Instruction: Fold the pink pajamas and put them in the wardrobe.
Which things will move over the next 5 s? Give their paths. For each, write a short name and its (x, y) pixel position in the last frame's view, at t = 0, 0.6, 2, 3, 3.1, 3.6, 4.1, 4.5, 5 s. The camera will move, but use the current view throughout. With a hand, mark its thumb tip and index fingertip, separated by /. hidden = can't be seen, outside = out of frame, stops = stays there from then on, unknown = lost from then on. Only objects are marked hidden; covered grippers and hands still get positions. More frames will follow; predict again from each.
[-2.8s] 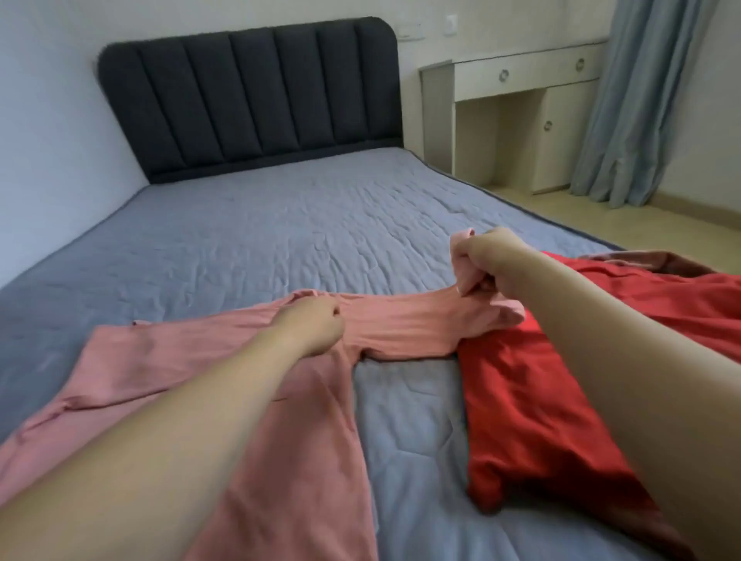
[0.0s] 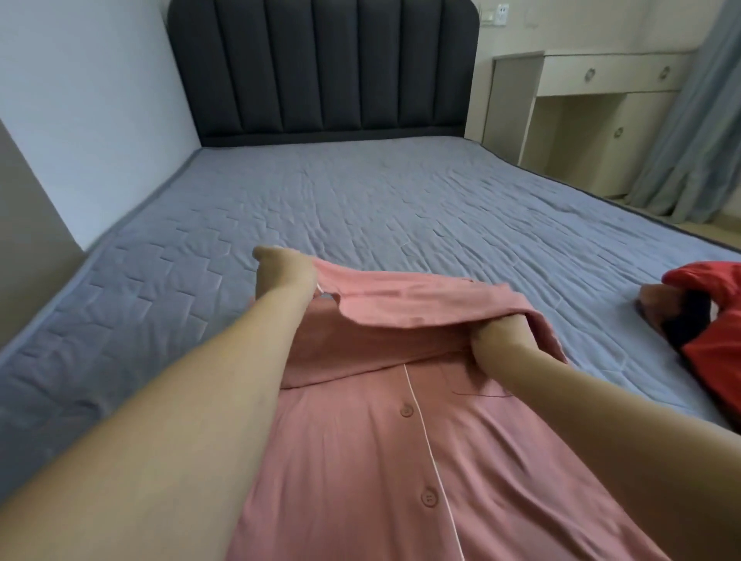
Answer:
pink pajama top: (399, 445) (395, 447) (402, 443) (403, 446) (397, 444) (399, 468) (399, 468) (399, 468) (407, 458)
left hand: (284, 260)/(267, 258) (265, 315)/(252, 307) (341, 313)/(334, 290) (357, 348)/(351, 328) (357, 353)/(339, 321) (354, 347)/(325, 318) (336, 473)/(301, 431) outside outside
right hand: (478, 327)/(467, 295) (477, 350)/(473, 333) (464, 319)/(472, 309) (456, 335)/(474, 322) (450, 340)/(470, 312) (455, 337)/(477, 310) (515, 462)/(524, 403) outside/(548, 540) outside

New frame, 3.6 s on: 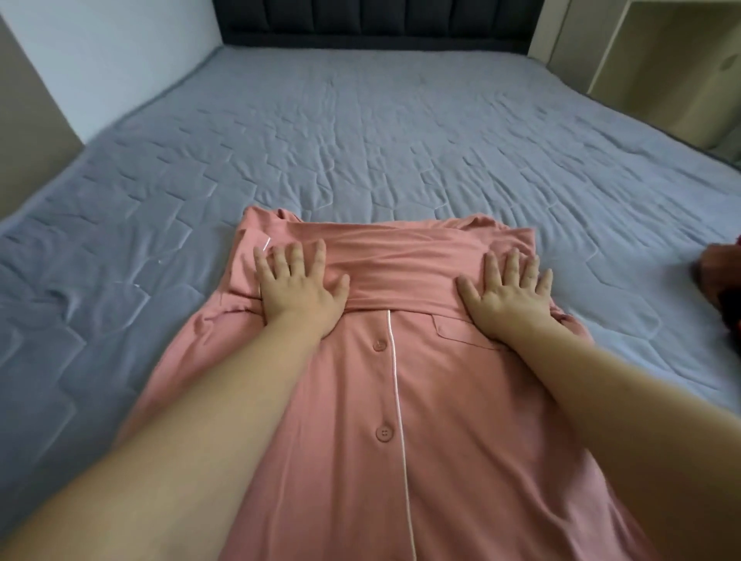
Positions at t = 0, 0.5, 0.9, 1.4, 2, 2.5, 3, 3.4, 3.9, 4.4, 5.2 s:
pink pajama top: (382, 387) (382, 387) (382, 387) (385, 393) (382, 352) (389, 334) (390, 331) (398, 340) (400, 332) (391, 318) (379, 317)
left hand: (344, 274)/(317, 240) (299, 397)/(271, 351) outside/(299, 524) outside (88, 520)/(118, 473) (144, 322)/(145, 307) (231, 217)/(220, 226) (240, 220)/(233, 231) (235, 217)/(224, 229) (267, 260)/(231, 236) (234, 289)/(242, 302)
right hand: (460, 278)/(493, 252) (495, 417)/(522, 358) outside/(512, 502) outside (650, 537)/(636, 505) (654, 318)/(635, 310) (549, 218)/(546, 221) (546, 223)/(546, 234) (539, 231)/(544, 241) (406, 268)/(416, 244) (253, 224)/(279, 224)

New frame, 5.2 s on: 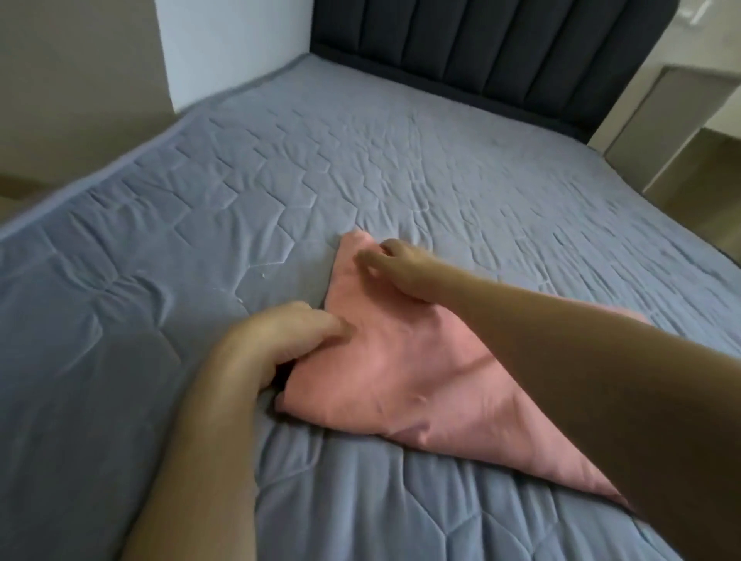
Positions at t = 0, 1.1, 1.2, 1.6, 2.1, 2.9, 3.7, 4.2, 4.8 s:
pink pajama top: (434, 376) hidden hidden outside (536, 545) (392, 456) (403, 485) (403, 471) hidden

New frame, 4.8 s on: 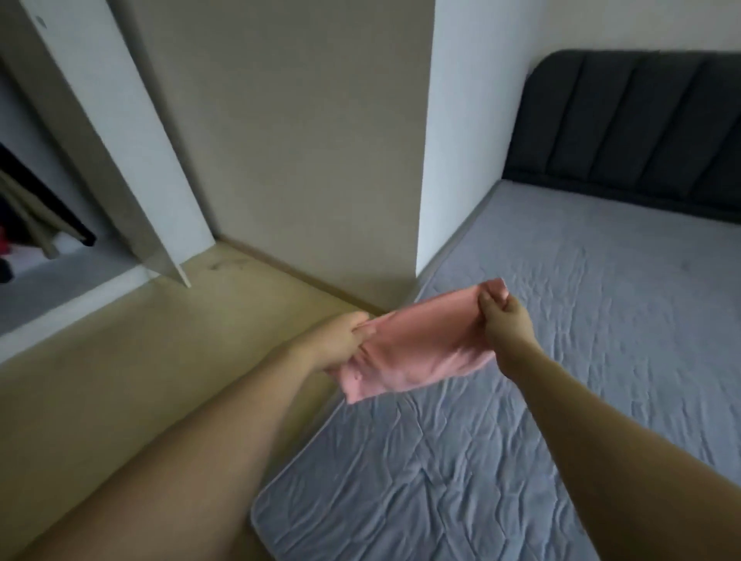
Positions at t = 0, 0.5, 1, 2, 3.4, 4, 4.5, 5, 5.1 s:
pink pajama top: (423, 344) hidden outside outside outside outside outside hidden hidden
left hand: (372, 327)/(359, 340) outside outside outside outside outside outside outside outside
right hand: (482, 292)/(484, 295) outside outside outside outside outside outside outside outside

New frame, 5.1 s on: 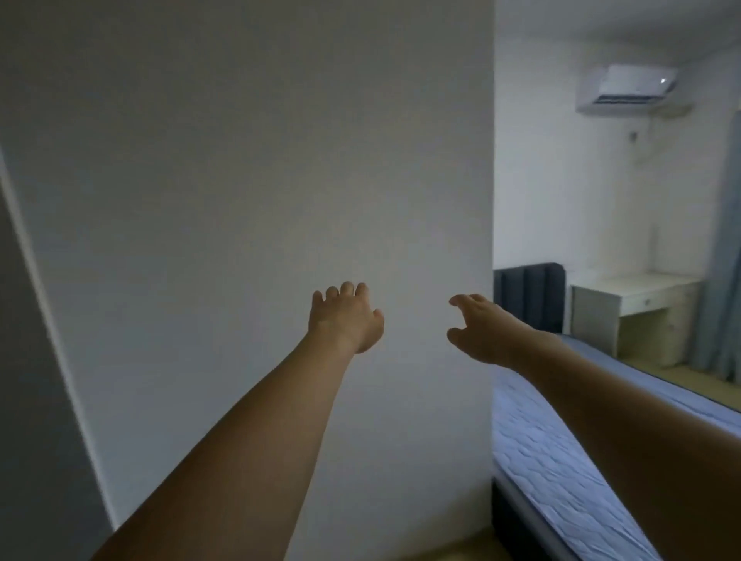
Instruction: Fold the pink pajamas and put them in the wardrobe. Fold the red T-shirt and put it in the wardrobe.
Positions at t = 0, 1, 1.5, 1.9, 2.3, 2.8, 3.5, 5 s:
left hand: (373, 307)/(358, 287) outside outside outside outside outside outside outside
right hand: (448, 328)/(450, 294) outside outside outside outside outside outside outside

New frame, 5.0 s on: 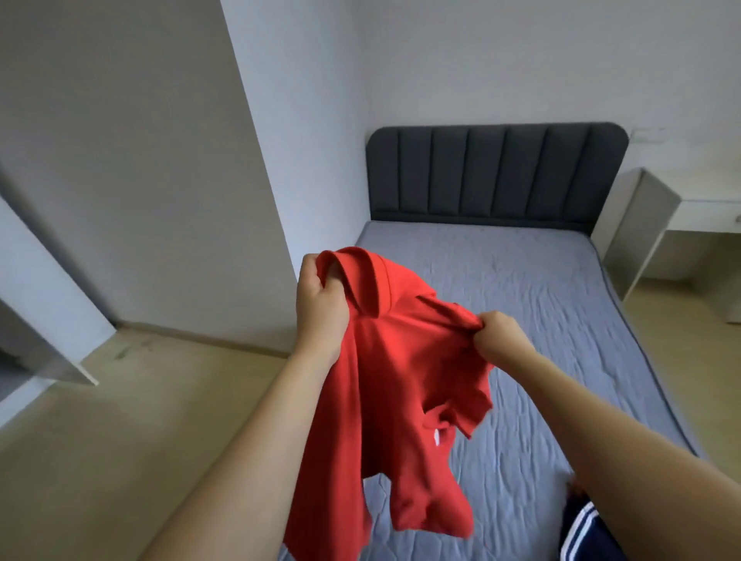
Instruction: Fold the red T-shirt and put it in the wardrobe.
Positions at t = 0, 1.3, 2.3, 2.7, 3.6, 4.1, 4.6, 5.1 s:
red polo T-shirt: (382, 387) (393, 452) (407, 445) (417, 431) (398, 473) (400, 490) stops
left hand: (334, 265)/(342, 264) (378, 421)/(368, 409) (400, 376)/(400, 377) (402, 360)/(398, 356) (371, 477)/(342, 473) (332, 513)/(323, 501) (381, 554)/(382, 517) (379, 485)/(366, 466)
right hand: (485, 342)/(475, 342) (417, 420)/(430, 404) (472, 418)/(468, 418) (475, 390)/(475, 388) (431, 482)/(432, 486) (466, 493)/(461, 497) (469, 519)/(488, 509) (417, 476)/(423, 454)

